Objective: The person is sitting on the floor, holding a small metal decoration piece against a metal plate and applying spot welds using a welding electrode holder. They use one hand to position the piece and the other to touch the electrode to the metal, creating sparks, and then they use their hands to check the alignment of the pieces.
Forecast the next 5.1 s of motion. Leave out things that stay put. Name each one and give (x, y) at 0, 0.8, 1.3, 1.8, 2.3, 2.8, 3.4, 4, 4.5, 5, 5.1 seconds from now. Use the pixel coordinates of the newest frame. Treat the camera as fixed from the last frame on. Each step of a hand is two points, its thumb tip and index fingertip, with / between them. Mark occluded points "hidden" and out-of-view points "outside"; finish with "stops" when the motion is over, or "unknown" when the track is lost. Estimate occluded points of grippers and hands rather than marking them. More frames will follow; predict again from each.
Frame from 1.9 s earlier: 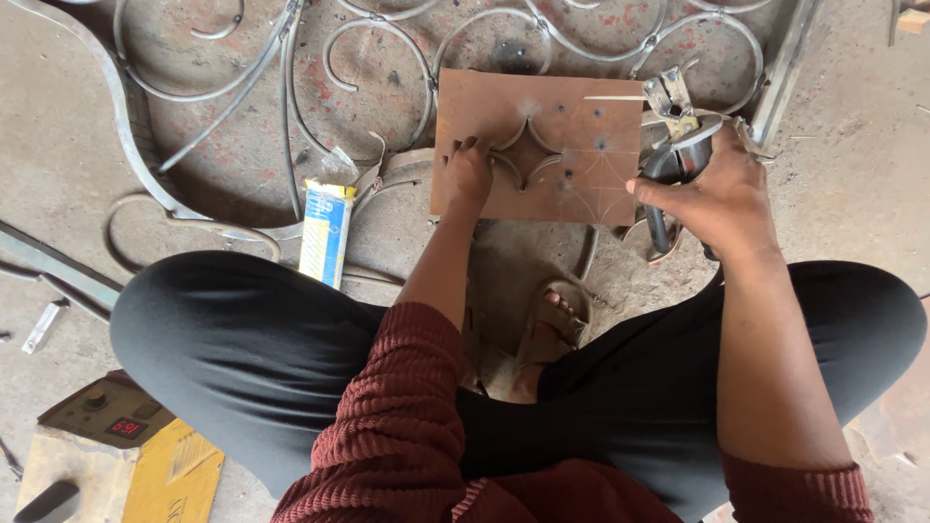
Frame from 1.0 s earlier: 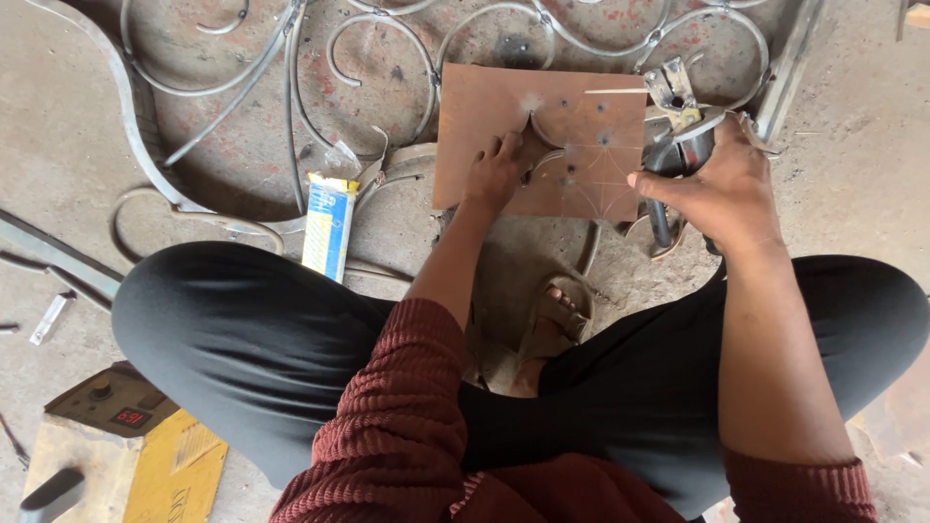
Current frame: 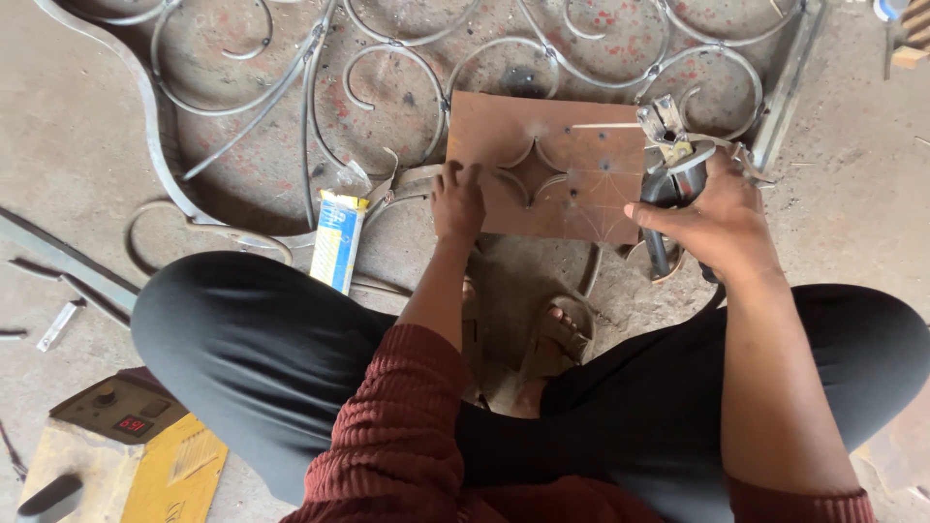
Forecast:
welding electrode holder: (677, 171) (668, 186) (649, 209) (649, 204) (648, 211) (646, 209) (649, 213) (627, 230) (623, 225) (611, 230) (604, 235)
left hand: (478, 190)/(479, 168) (468, 204)/(447, 165) (449, 211)/(432, 183) (456, 210)/(442, 182) (458, 207)/(443, 183) (459, 210)/(442, 184) (458, 211)/(444, 182) stops
right hand: (633, 215)/(677, 169) (626, 238)/(660, 191) (613, 265)/(665, 198) (612, 259)/(663, 192) (613, 255)/(666, 180) (615, 250)/(658, 186) (608, 266)/(657, 183) (593, 279)/(631, 209) (591, 275)/(631, 199) (580, 279)/(616, 220) (573, 289)/(612, 211)

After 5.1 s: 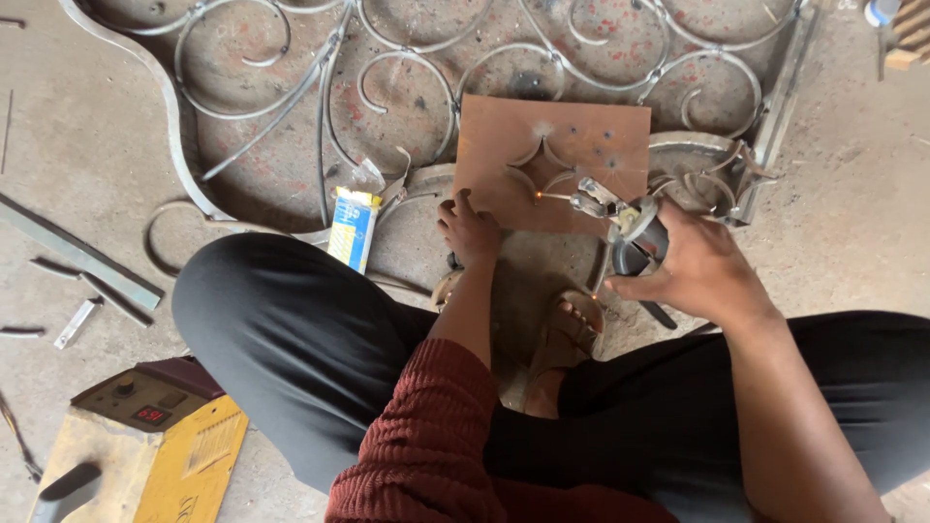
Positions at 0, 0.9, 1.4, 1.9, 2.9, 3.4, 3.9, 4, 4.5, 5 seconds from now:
welding electrode holder: (636, 232) (676, 193) (661, 211) (662, 222) (650, 237) (650, 231) (658, 209) (652, 210) (631, 209) (624, 206)
left hand: (479, 216)/(466, 189) (480, 216)/(468, 188) (483, 216)/(471, 190) (480, 217)/(468, 190) (483, 216)/(466, 191) (479, 217)/(462, 192) (474, 216)/(465, 189) (473, 217)/(464, 190) (480, 204)/(477, 207) (547, 266)/(532, 261)
right hand: (608, 284)/(642, 210) (637, 241)/(696, 193) (628, 252)/(686, 200) (633, 273)/(680, 200) (626, 283)/(655, 206) (628, 281)/(651, 208) (628, 254)/(677, 180) (622, 254)/(673, 170) (604, 259)/(647, 184) (599, 255)/(638, 183)

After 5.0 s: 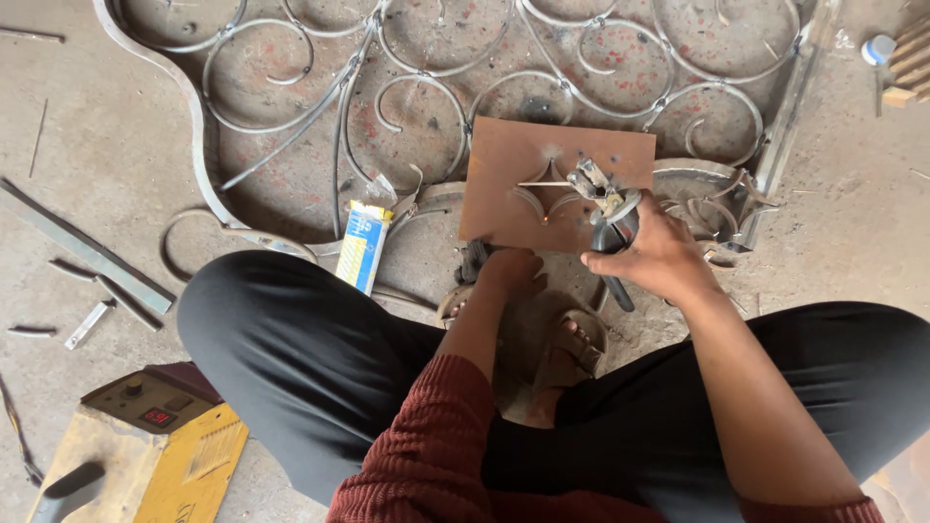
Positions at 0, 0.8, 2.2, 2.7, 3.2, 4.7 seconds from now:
welding electrode holder: (613, 221) (613, 223) (689, 204) (681, 214) (682, 215) (728, 169)
left hand: (544, 279)/(530, 274) (535, 272)/(529, 277) (662, 265)/(700, 274) (657, 274)/(684, 269) (653, 275)/(681, 269) (661, 264)/(674, 247)
right hand: (588, 267)/(627, 200) (589, 266)/(623, 201) (657, 242)/(682, 212) (650, 251)/(684, 209) (651, 248)/(680, 202) (677, 191)/(728, 159)

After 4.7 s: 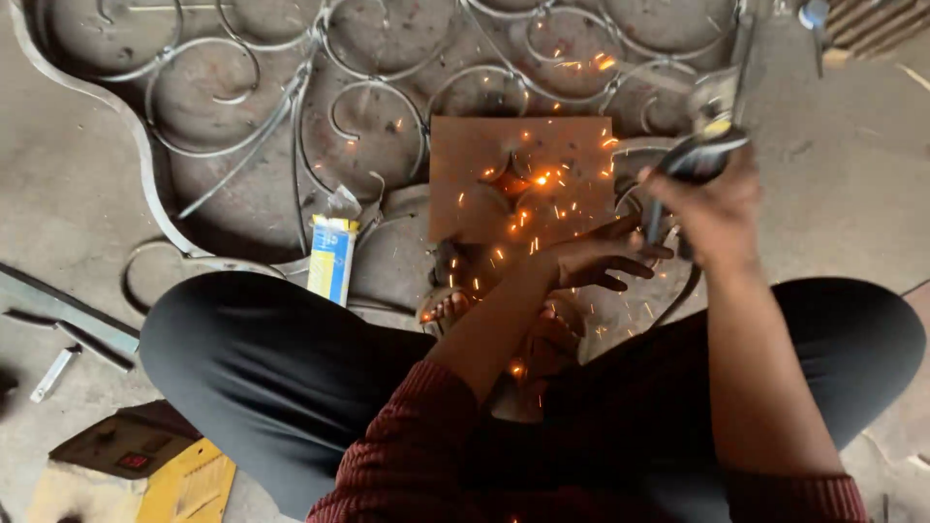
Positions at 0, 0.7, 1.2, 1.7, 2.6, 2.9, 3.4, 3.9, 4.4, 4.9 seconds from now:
welding electrode holder: (700, 151) (805, 177) (739, 260) (763, 263) (740, 267) stops
four-pointed metal star decoration: (511, 182) (511, 182) (511, 182) (511, 182) (511, 182) (537, 178) (535, 196) (533, 197) (546, 196) (541, 203)
dark rag: (446, 264) (446, 264) (446, 264) (441, 265) (475, 196) (523, 181) (532, 206) (526, 216) (543, 209) (543, 226)
left hand: (643, 251)/(657, 230) (590, 329)/(576, 324) (520, 292)/(513, 291) (470, 297)/(458, 285) (470, 223)/(460, 199) (505, 217)/(514, 196) (519, 227)/(522, 223) (505, 226)/(516, 224) (519, 224)/(531, 217) (515, 237)/(523, 226)
right hand: (653, 176)/(702, 139) (776, 196)/(832, 175) (719, 264)/(771, 259) (747, 261)/(780, 254) (723, 82)/(750, 46) (719, 104)/(743, 67) (693, 127)/(705, 92) (680, 130)/(696, 96) (678, 127)/(695, 92) (688, 126)/(708, 94)

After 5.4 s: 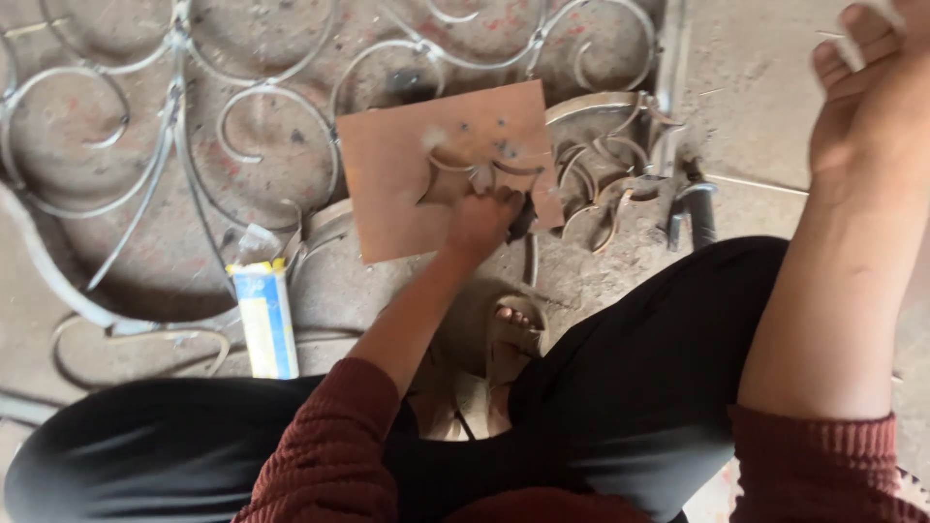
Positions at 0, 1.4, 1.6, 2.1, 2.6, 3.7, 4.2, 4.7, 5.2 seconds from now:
four-pointed metal star decoration: (506, 177) (635, 126) stops
dark rag: (520, 218) (484, 320) (471, 322) (458, 330) stops
short curved metal strip: hidden hidden hidden (580, 190) (588, 79) (519, 130) (450, 163) (433, 169) (441, 167)
left hand: (509, 210)/(515, 199) (491, 285)/(485, 269) (499, 310)/(514, 287) (479, 273)/(476, 269) (427, 197)/(412, 165) (402, 169)/(403, 149) (463, 182)/(459, 176) (419, 169)/(422, 167) (430, 165)/(435, 169)
right hand: (908, 19)/(900, 3) (567, 188)/(572, 169) (568, 195)/(575, 166) (575, 204)/(601, 195) (592, 85)/(595, 86) (514, 150)/(513, 135) (466, 168)/(460, 157) (598, 192)/(612, 188) (607, 190)/(614, 198)

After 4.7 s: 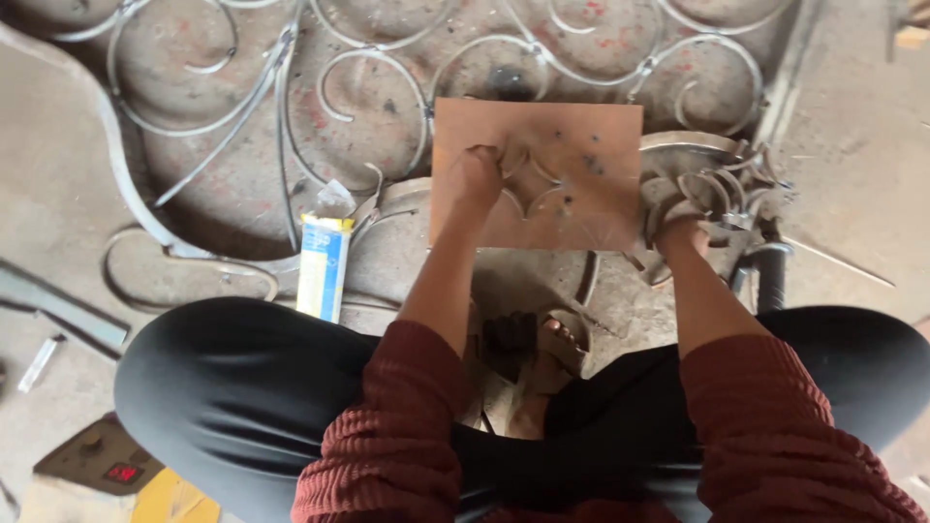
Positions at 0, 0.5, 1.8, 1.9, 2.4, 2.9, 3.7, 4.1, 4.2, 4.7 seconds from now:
short curved metal strip: hidden (679, 216) (539, 159) stops
left hand: (493, 159)/(495, 158) (506, 158)/(508, 163) (503, 171)/(509, 168) (503, 171)/(509, 168) (503, 170)/(510, 168) (511, 171)/(511, 159) (438, 66)/(451, 48) (520, 165)/(515, 154) (522, 167)/(519, 160) (515, 166)/(517, 165)
right hand: (659, 225)/(674, 224) (670, 224)/(674, 233) (546, 176)/(548, 163) (546, 177)/(549, 163) (544, 179)/(547, 164) (541, 175)/(552, 161) (785, 59)/(716, 50) (559, 149)/(561, 137) (547, 159)/(549, 145) (537, 164)/(534, 151)

